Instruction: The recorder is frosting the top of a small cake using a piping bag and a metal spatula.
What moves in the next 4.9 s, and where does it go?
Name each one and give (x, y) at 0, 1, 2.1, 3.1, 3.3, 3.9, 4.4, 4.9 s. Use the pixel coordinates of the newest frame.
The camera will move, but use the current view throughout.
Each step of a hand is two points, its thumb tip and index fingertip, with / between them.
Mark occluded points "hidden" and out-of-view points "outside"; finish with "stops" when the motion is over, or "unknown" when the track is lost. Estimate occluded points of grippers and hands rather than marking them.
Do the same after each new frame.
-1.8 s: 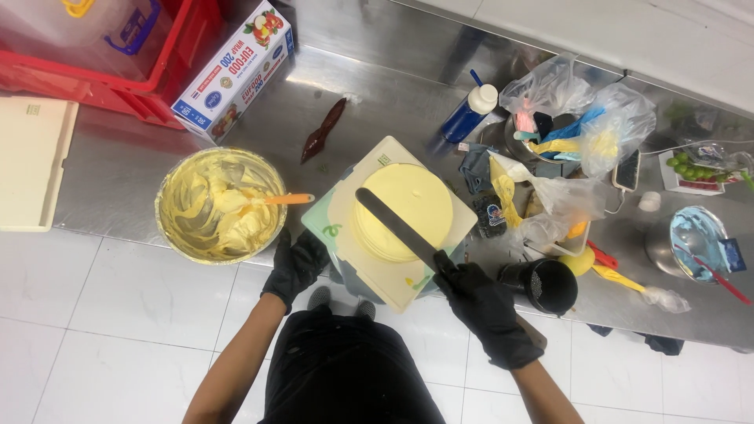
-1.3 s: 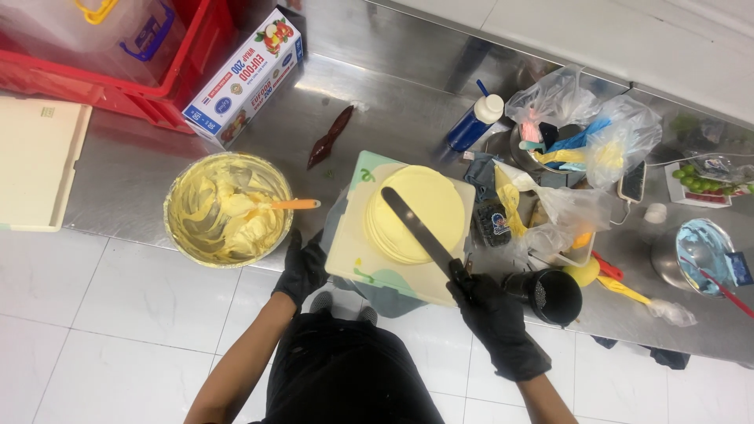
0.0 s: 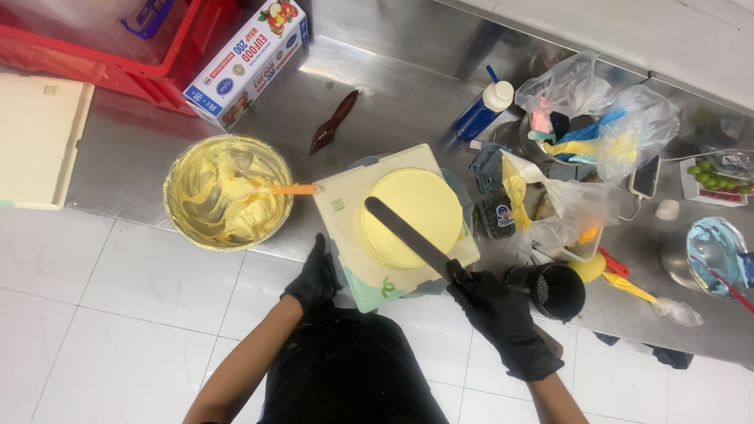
metal spatula with wooden handle: (443, 264) (439, 173) (438, 184) (451, 197) (447, 202) (431, 203) (448, 197) (446, 210)
yellow frosted cake on square board: (406, 220) (429, 212) (417, 213) (425, 215) (423, 212) (420, 205) (428, 206) (428, 212)
left hand: (323, 236)/(348, 241) (317, 223)/(353, 226) (347, 239)/(366, 233) (307, 213)/(346, 213) (323, 220)/(358, 222) (305, 213)/(330, 214) (315, 222)/(350, 222) (344, 227)/(371, 239)
right hand: (455, 287)/(466, 278) (397, 189)/(417, 179) (400, 210)/(414, 206) (410, 222)/(425, 211) (406, 230)/(425, 220) (388, 205)/(406, 202) (414, 216)/(428, 209) (408, 218)/(409, 211)

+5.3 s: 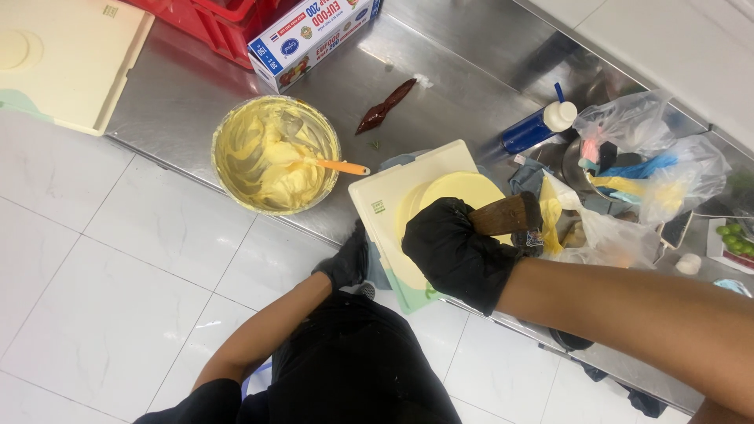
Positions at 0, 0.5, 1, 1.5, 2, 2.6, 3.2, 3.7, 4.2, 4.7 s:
metal spatula with wooden handle: (481, 220) (488, 209) (501, 212) (498, 218) (489, 213) (506, 209) (495, 212) (489, 211) (503, 207) (510, 216)
left hand: (337, 206)/(369, 216) (337, 205)/(367, 214) (335, 204)/(365, 208) (335, 198)/(368, 204) (334, 199)/(363, 209) (322, 194)/(361, 194) (360, 218)/(380, 219) (328, 195)/(364, 208) (333, 197)/(367, 206) (331, 196)/(370, 207)
right hand: (450, 212)/(453, 211) (442, 211)/(465, 214) (458, 211)/(471, 206) (453, 223)/(468, 217) (440, 216)/(460, 210) (462, 210)/(481, 209) (446, 219)/(464, 214) (446, 216)/(464, 217) (452, 214)/(471, 210) (462, 229)/(478, 223)

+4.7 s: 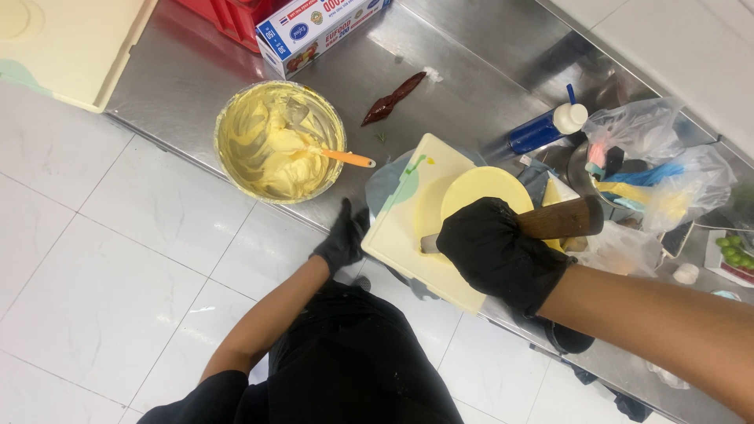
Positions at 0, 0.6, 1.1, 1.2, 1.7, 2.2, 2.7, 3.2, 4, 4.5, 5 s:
metal spatula with wooden handle: (523, 225) (514, 226) (511, 215) (513, 216) (532, 218) (526, 231) (507, 222) (513, 211) (529, 223) (511, 221) (510, 225)
left hand: (338, 193)/(376, 205) (350, 197)/(379, 200) (341, 191)/(361, 205) (340, 196)/(368, 206) (358, 205)/(370, 217) (359, 209)/(375, 224) (347, 190)/(375, 199) (336, 185)/(371, 193) (344, 193)/(376, 204) (346, 191)/(382, 207) (348, 206)/(377, 217)
right hand: (473, 235)/(490, 230) (470, 235)/(488, 231) (452, 223)/(467, 217) (467, 213)/(489, 211) (470, 243)/(481, 235) (479, 265)/(491, 248) (444, 251)/(449, 241) (451, 234)/(463, 223) (468, 247)/(483, 239) (464, 223)/(483, 222) (522, 259)/(522, 238)

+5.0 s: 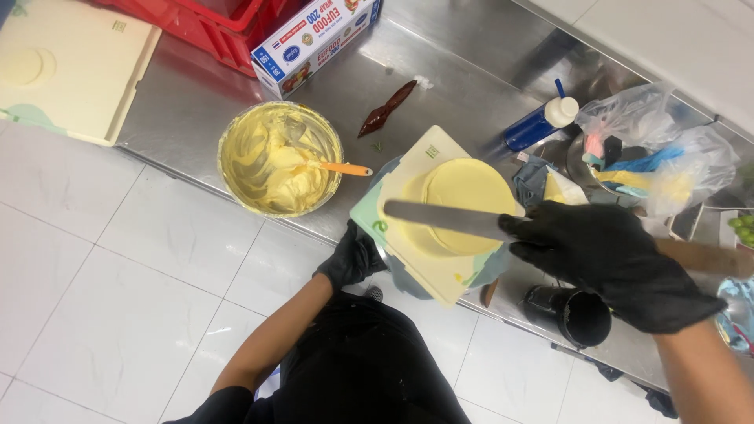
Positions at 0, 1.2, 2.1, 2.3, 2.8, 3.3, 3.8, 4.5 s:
metal spatula with wooden handle: (501, 226) (497, 270) (533, 274) (490, 278) (512, 268) (509, 267) (511, 262) (499, 248)
yellow frosted cake on square board: (455, 210) (441, 219) (447, 225) (447, 227) (448, 232) (443, 231) (436, 230) (433, 223)
left hand: (348, 221)/(377, 229) (325, 214)/(356, 228) (322, 232)/(356, 241) (337, 227)/(362, 239) (340, 223)/(368, 232) (341, 223)/(373, 239) (338, 225)/(362, 233) (325, 210)/(361, 228)
right hand: (516, 258)/(515, 238) (501, 304)/(508, 285) (528, 306)/(536, 295) (497, 313)/(504, 311) (513, 302)/(518, 282) (515, 298)/(521, 280) (517, 294)/(521, 271) (512, 281)/(517, 275)

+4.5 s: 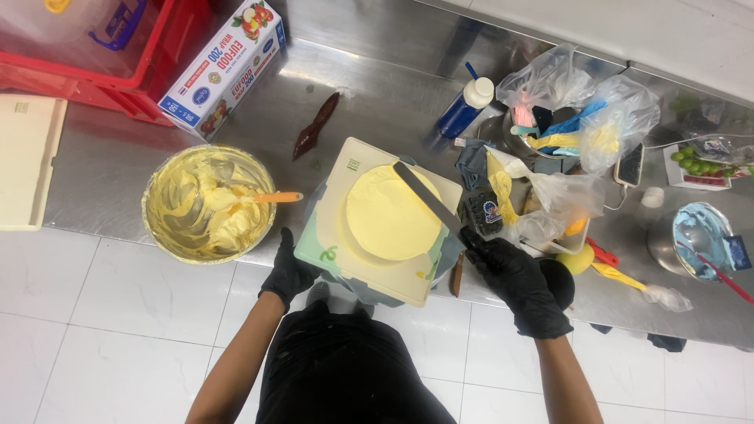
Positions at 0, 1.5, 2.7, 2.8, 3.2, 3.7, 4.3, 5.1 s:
metal spatula with wooden handle: (456, 228) (275, 255) (341, 297) (360, 306) (430, 226) (461, 203) (443, 202) (438, 208)
yellow frosted cake on square board: (388, 217) (410, 208) (410, 208) (410, 208) (406, 207) (421, 208) (415, 216) (406, 206)
left hand: (286, 224)/(325, 235) (260, 253)/(267, 251) (340, 254)/(352, 262) (331, 256)/(355, 265) (315, 241)/(355, 243) (333, 248)/(359, 253) (325, 233)/(364, 240) (336, 240)/(364, 241)
right hand: (473, 259)/(478, 252) (288, 289)/(280, 257) (365, 305)/(350, 292) (374, 295)/(360, 292) (466, 234)/(457, 228) (399, 236)/(411, 227) stops

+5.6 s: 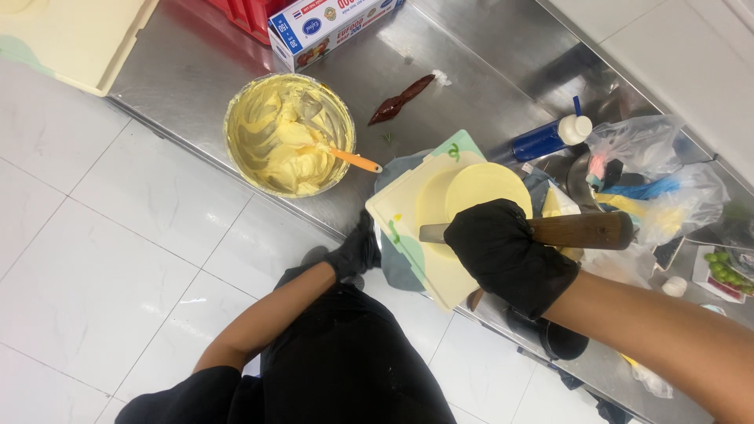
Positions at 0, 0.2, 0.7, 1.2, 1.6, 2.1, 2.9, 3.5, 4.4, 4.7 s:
metal spatula with wooden handle: (530, 232) (539, 237) (532, 245) (520, 233) (545, 226) (332, 208) (550, 294) (506, 293) (505, 270) (486, 277)
yellow frosted cake on square board: (464, 213) (471, 216) (464, 224) (458, 214) (463, 206) (481, 221) (459, 228) (454, 231) (445, 221) (450, 218)
left hand: (362, 209)/(383, 217) (345, 190)/(379, 200) (345, 195)/(382, 202) (366, 209)/(395, 226) (352, 201)/(367, 219) (328, 203)/(335, 202) (337, 197)/(371, 208) (334, 199)/(362, 219) (322, 207)/(353, 219) (339, 213)/(357, 240)
right hand: (471, 246)/(485, 241) (476, 252)/(488, 247) (474, 271)/(483, 253) (463, 277)/(470, 252) (478, 252)/(483, 241) (333, 233)/(336, 207) (524, 333)/(544, 320) (497, 331)/(512, 316) (496, 313)/(509, 294) (482, 313)/(492, 298)

